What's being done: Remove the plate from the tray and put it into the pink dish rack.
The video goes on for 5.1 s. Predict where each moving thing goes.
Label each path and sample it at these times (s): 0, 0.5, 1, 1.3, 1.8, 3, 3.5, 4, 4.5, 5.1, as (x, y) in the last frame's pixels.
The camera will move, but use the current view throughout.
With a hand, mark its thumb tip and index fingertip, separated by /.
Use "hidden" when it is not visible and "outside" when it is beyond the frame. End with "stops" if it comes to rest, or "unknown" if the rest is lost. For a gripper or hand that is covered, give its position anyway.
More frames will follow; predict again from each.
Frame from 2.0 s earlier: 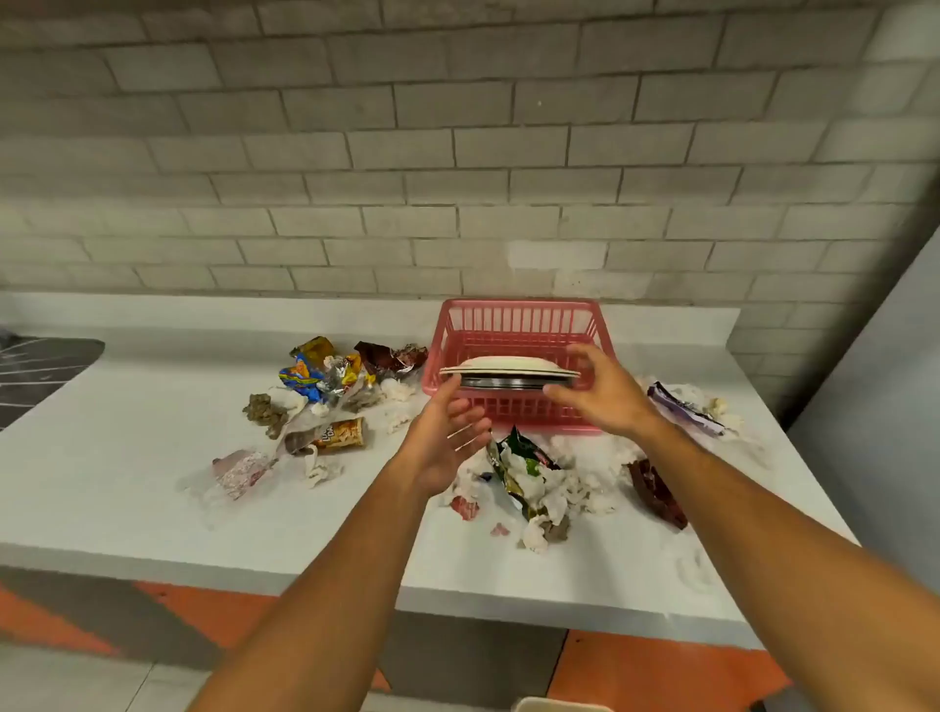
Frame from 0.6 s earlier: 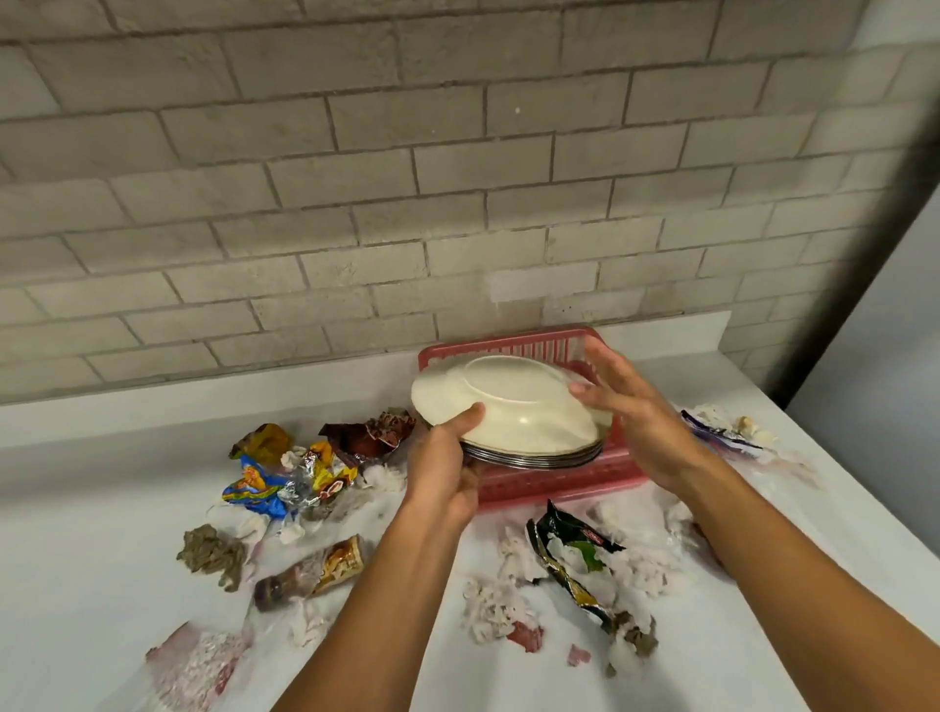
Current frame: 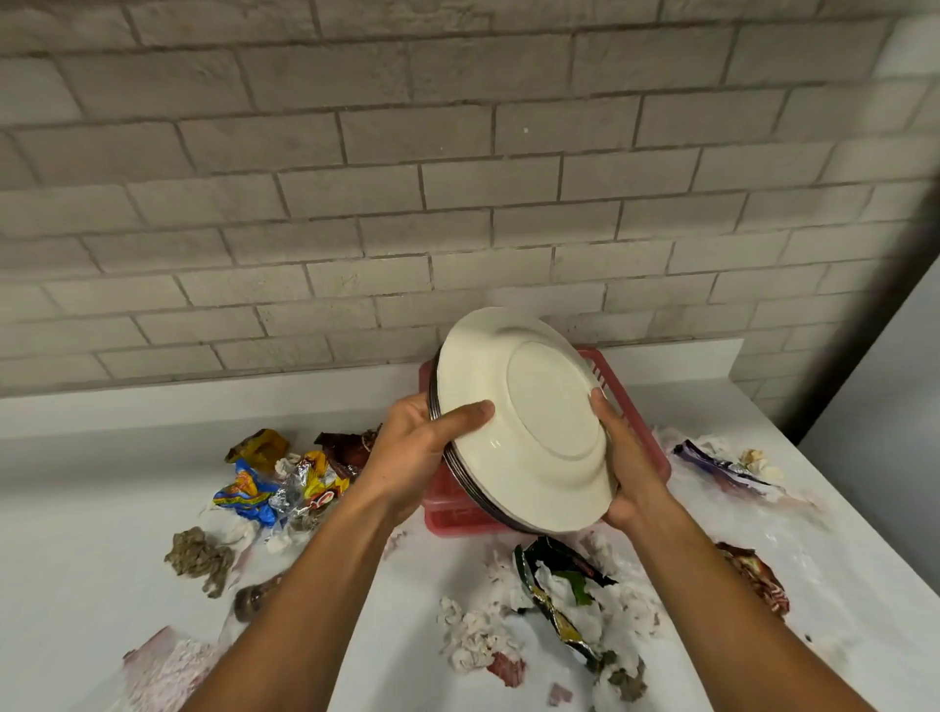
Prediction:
stainless steel plate: (470, 477) (507, 416) (556, 319) (570, 299) (429, 340) (445, 410) (446, 364) stops
stainless steel plate: hidden hidden (519, 383) (526, 388) (532, 377) (531, 381) (514, 388) (518, 383) (532, 361) (473, 296)
stainless steel plate: hidden hidden hidden hidden hidden hidden hidden hidden (503, 389) (542, 383)
stainless steel plate: hidden hidden (536, 386) (541, 387) (550, 375) (547, 384) (525, 391) hidden hidden (561, 378)
cream ceramic plate: (512, 439) (518, 419) (544, 385) (566, 378) (571, 366) (566, 374) (544, 381) (529, 390) (526, 386) (582, 370)
off-white ceramic plate: (529, 418) (566, 411) (584, 378) (599, 370) (610, 354) (606, 362) (589, 367) (582, 375) (580, 371) (629, 356)
left hand: (489, 410)/(491, 401) (508, 382)/(530, 386) (503, 313)/(508, 340) (499, 307)/(507, 336) (371, 326)/(379, 333) (407, 402)/(415, 408) (464, 352)/(482, 366) (517, 359)/(526, 367) (478, 313)/(472, 366) (378, 288)/(396, 293)
right hand: (587, 394)/(554, 403) (607, 406)/(568, 407) (618, 377)/(579, 377) (617, 374)/(567, 377) (638, 360)/(597, 363) (633, 365)/(594, 374) (626, 367)/(594, 370) (626, 375)/(598, 376) (622, 367)/(592, 368) (665, 366)/(635, 364)

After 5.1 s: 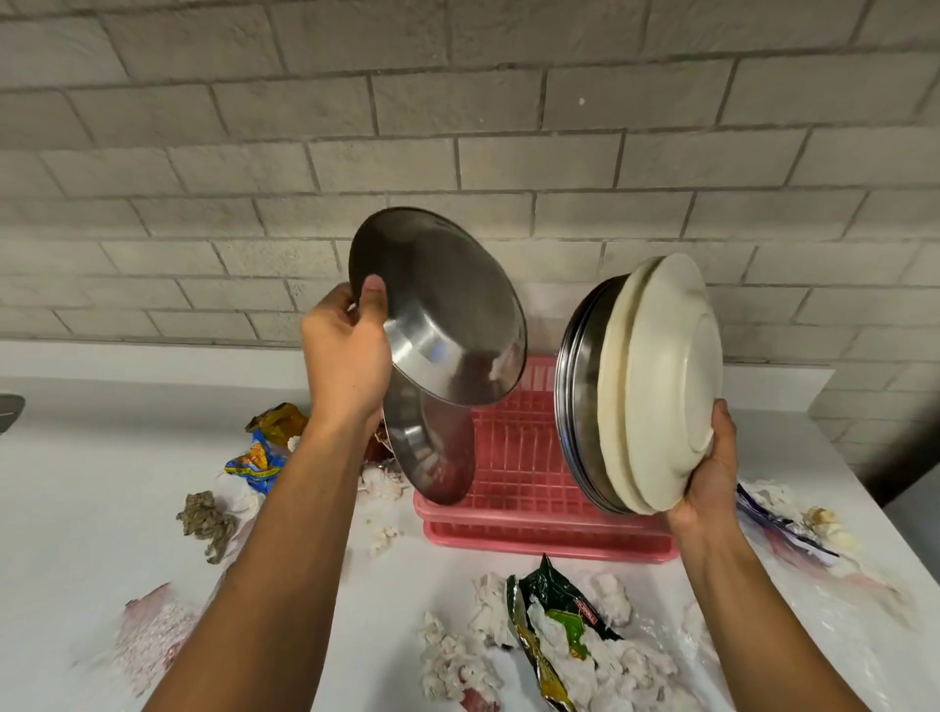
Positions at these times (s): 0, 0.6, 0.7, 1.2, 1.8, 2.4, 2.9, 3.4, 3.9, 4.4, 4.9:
stainless steel plate: (439, 307) (451, 388) (453, 399) (452, 421) (418, 425) stops
stainless steel plate: (564, 399) (562, 401) (561, 401) (567, 400) (551, 406) (518, 412) (507, 397) (520, 357) (512, 332) (467, 401) (473, 422)
stainless steel plate: (586, 396) (580, 401) (581, 401) (588, 399) (570, 404) (532, 411) (548, 401) (564, 391) (580, 381) (593, 387) (578, 394)
cream ceramic plate: (613, 391) (607, 394) (605, 394) (613, 392) (595, 397) (554, 403) (546, 396) (553, 375) (603, 375) (615, 382) (601, 387)
off-white ceramic plate: (673, 382) (674, 385) (674, 385) (677, 384) (664, 386) (628, 391) (614, 388) (626, 367) (670, 370) (684, 375) (670, 379)
left hand: (373, 278)/(393, 286) (419, 375)/(423, 368) (424, 383)/(428, 376) (429, 404)/(434, 413) (405, 407)/(401, 393) (507, 376)/(532, 382) (528, 357)/(527, 357) (496, 307)/(507, 307) (443, 298)/(452, 290) (425, 365)/(433, 362) (440, 390)/(438, 389)
right hand: (715, 401)/(680, 392) (720, 403)/(681, 393) (720, 403)/(681, 392) (722, 402)/(683, 393) (714, 402)/(675, 393) (687, 399)/(654, 393) (667, 392)/(632, 388) (680, 377)/(641, 369) (712, 390)/(678, 379) (727, 397)/(685, 385) (722, 396)/(686, 386)

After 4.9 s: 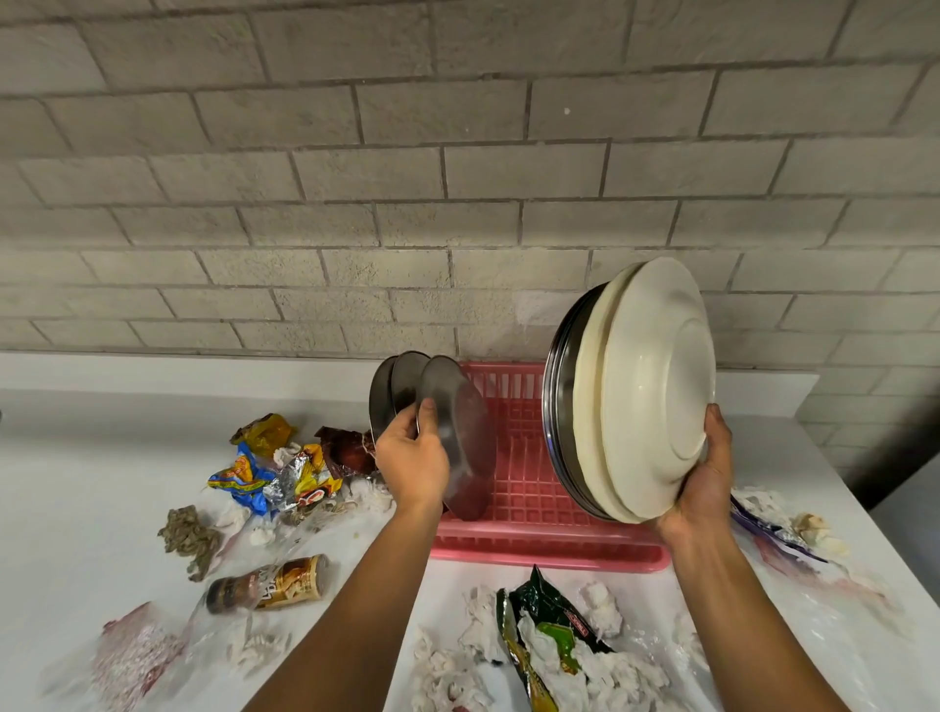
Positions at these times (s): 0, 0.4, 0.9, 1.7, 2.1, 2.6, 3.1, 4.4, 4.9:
stainless steel plate: (380, 402) (380, 402) (380, 402) (389, 448) (388, 452) (390, 449) (382, 410) stops
stainless steel plate: (458, 436) (445, 442) (438, 432) stops
stainless steel plate: (552, 405) (543, 410) (542, 406) (523, 409) (521, 411) (521, 412) (507, 416) (466, 363) (473, 412)
stainless steel plate: (567, 404) (558, 408) (556, 405) (537, 407) (536, 409) (536, 410) (519, 416) (606, 378) (597, 382)
cream ceramic plate: (589, 396) (578, 402) (579, 398) (558, 398) (557, 400) (557, 401) (538, 408) (627, 375) (619, 377)
off-white ceramic plate: (658, 388) (650, 393) (648, 388) (626, 388) (627, 389) (628, 390) (610, 397) (687, 367) (686, 368)
left hand: (427, 401)/(426, 400) (431, 442)/(403, 416) (369, 366)/(370, 356) (400, 354)/(406, 357) (401, 363)/(399, 350) (394, 353)/(397, 345) (504, 351)/(528, 349) (425, 318)/(433, 313) (441, 361)/(444, 390)
right hand: (709, 406)/(673, 395) (704, 410)/(671, 399) (703, 405)/(669, 395) (677, 398)/(640, 389) (678, 400)/(643, 391) (680, 400)/(641, 389) (663, 404)/(630, 399) (723, 390)/(678, 376) (735, 390)/(689, 379)

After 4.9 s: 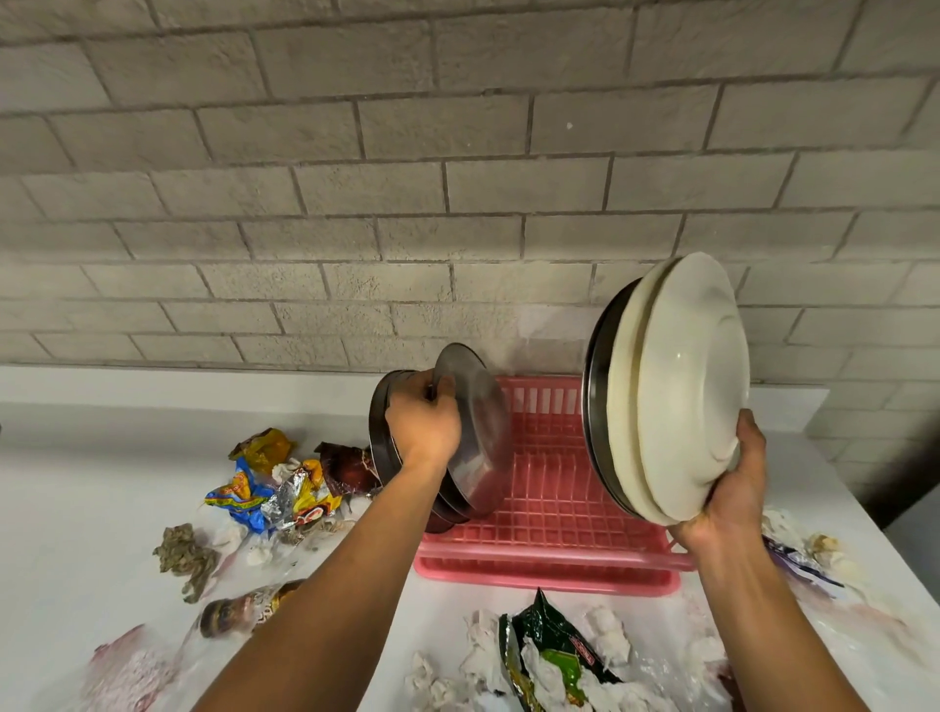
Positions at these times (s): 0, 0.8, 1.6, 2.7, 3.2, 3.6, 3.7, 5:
stainless steel plate: (474, 430) (469, 448) (461, 448) (485, 491) stops
stainless steel plate: (590, 402) (571, 408) (555, 409) (510, 368) (514, 339) (486, 386) (487, 399) (480, 446)
stainless steel plate: (602, 399) (581, 405) (565, 406) hidden (532, 388) (573, 394) (569, 394) (546, 402)
cream ceramic plate: (624, 395) (601, 399) (586, 403) (543, 396) (551, 393) (591, 392) (587, 393) (561, 404)
off-white ceramic plate: (693, 386) (674, 389) (659, 391) (628, 385) (638, 379) (672, 384) (670, 385) (649, 395)
left hand: (442, 378)/(445, 407) (426, 417)/(413, 410) (419, 386)/(414, 370) (516, 322)/(518, 315) (489, 313)/(492, 310) (451, 355)/(462, 353) (453, 364)/(466, 366) (471, 445)/(452, 415)
right hand: (745, 409)/(697, 397) (727, 404)/(683, 393) (719, 404)/(673, 393) (695, 392)/(660, 381) (705, 388)/(669, 377) (738, 400)/(700, 387) (738, 398)/(698, 386) (716, 401)/(678, 389)

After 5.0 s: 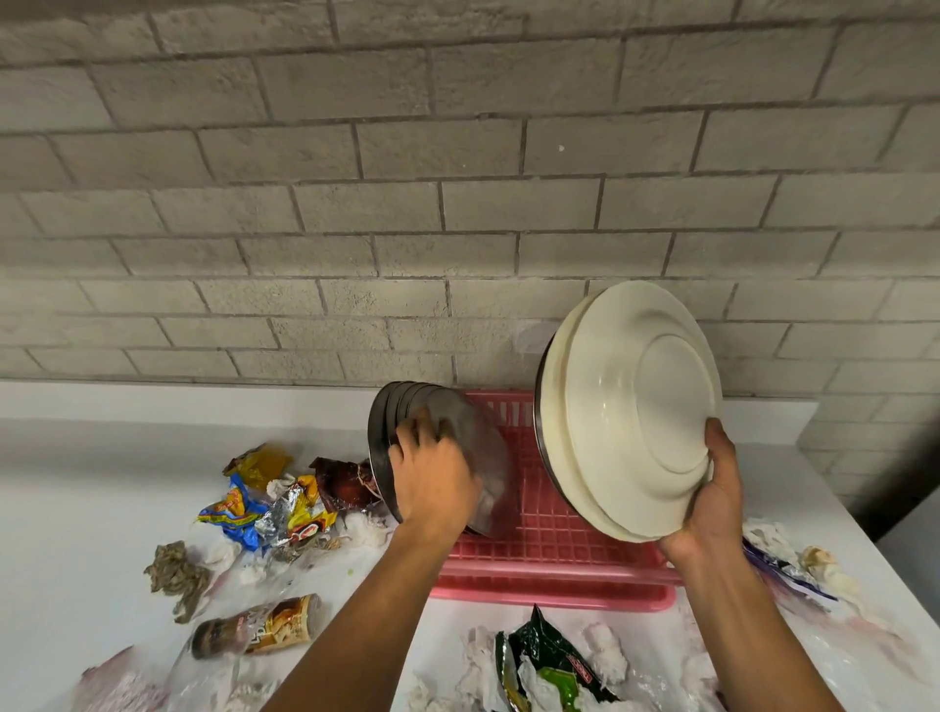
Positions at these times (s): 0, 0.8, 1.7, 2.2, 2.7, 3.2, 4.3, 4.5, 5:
stainless steel plate: (476, 461) (471, 415) stops
stainless steel plate: (540, 417) (537, 415) (533, 351) (509, 426) (510, 451) (505, 465) (487, 410) stops
cream ceramic plate: (555, 418) (545, 420) (569, 405) (635, 408) (606, 419) (594, 416) (577, 391) (569, 363) (517, 402)
off-white ceramic plate: (642, 410) (626, 413) (657, 392) (704, 401) (680, 413) (674, 409) (666, 400) (688, 399) (708, 397)
left hand: (467, 460)/(448, 430) (533, 388)/(557, 378) (475, 333)/(495, 339) (468, 398)/(478, 423) (467, 435)/(472, 424) (480, 432)/(472, 399) (543, 343)/(559, 343) (514, 325)/(532, 332) (470, 372)/(483, 396)
right hand: (707, 416)/(670, 403) (693, 414)/(659, 411) (719, 400)/(687, 396) (755, 421)/(713, 415) (738, 425)/(701, 421) (733, 420)/(699, 411) (732, 407)/(700, 402) (751, 410)/(721, 400) (772, 413)/(740, 402)

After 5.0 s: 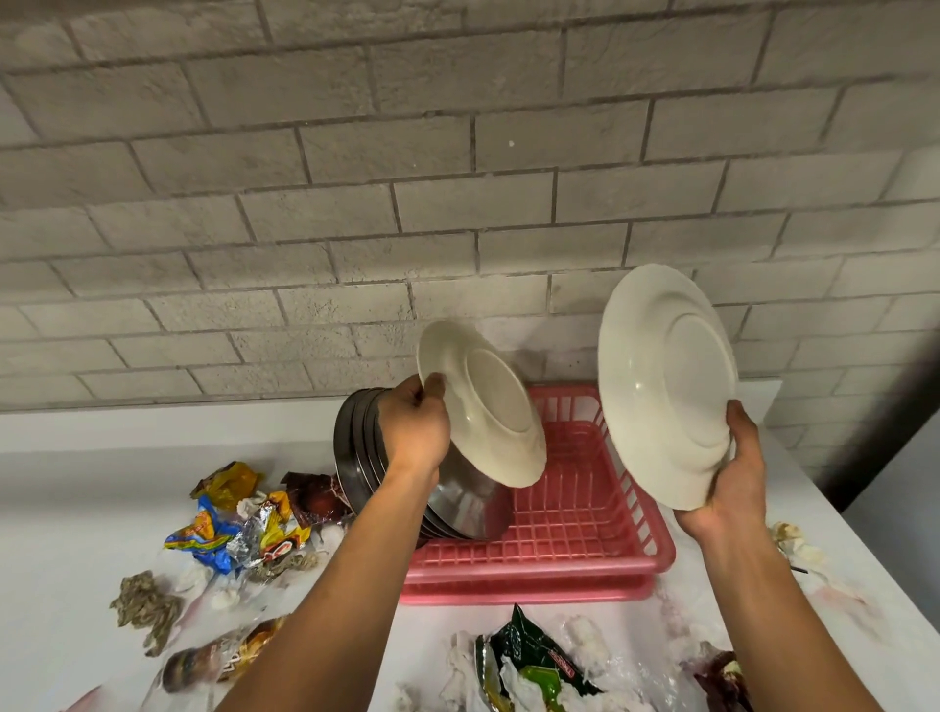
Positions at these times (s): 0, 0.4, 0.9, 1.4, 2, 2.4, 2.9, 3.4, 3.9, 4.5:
cream ceramic plate: (482, 404) (487, 438) (487, 459) (485, 465) (459, 465) stops
off-white ceramic plate: (668, 386) (655, 392) (649, 395) (645, 398) (593, 402) (522, 404) (518, 445) (521, 459) stops
left hand: (433, 376)/(448, 400) (445, 409)/(446, 438) (443, 432)/(449, 452) (452, 447)/(429, 414) (534, 381)/(543, 378) (486, 392)/(495, 384) (488, 425)/(499, 426) (501, 444)/(496, 457) (399, 425)/(410, 432) (357, 450)/(370, 460)
right hand: (730, 397)/(699, 389) (722, 399)/(692, 393) (714, 400)/(686, 391) (708, 398)/(680, 393) (661, 390)/(637, 403) (665, 449)/(666, 449) (625, 495)/(638, 469) (639, 505)/(633, 469) stops

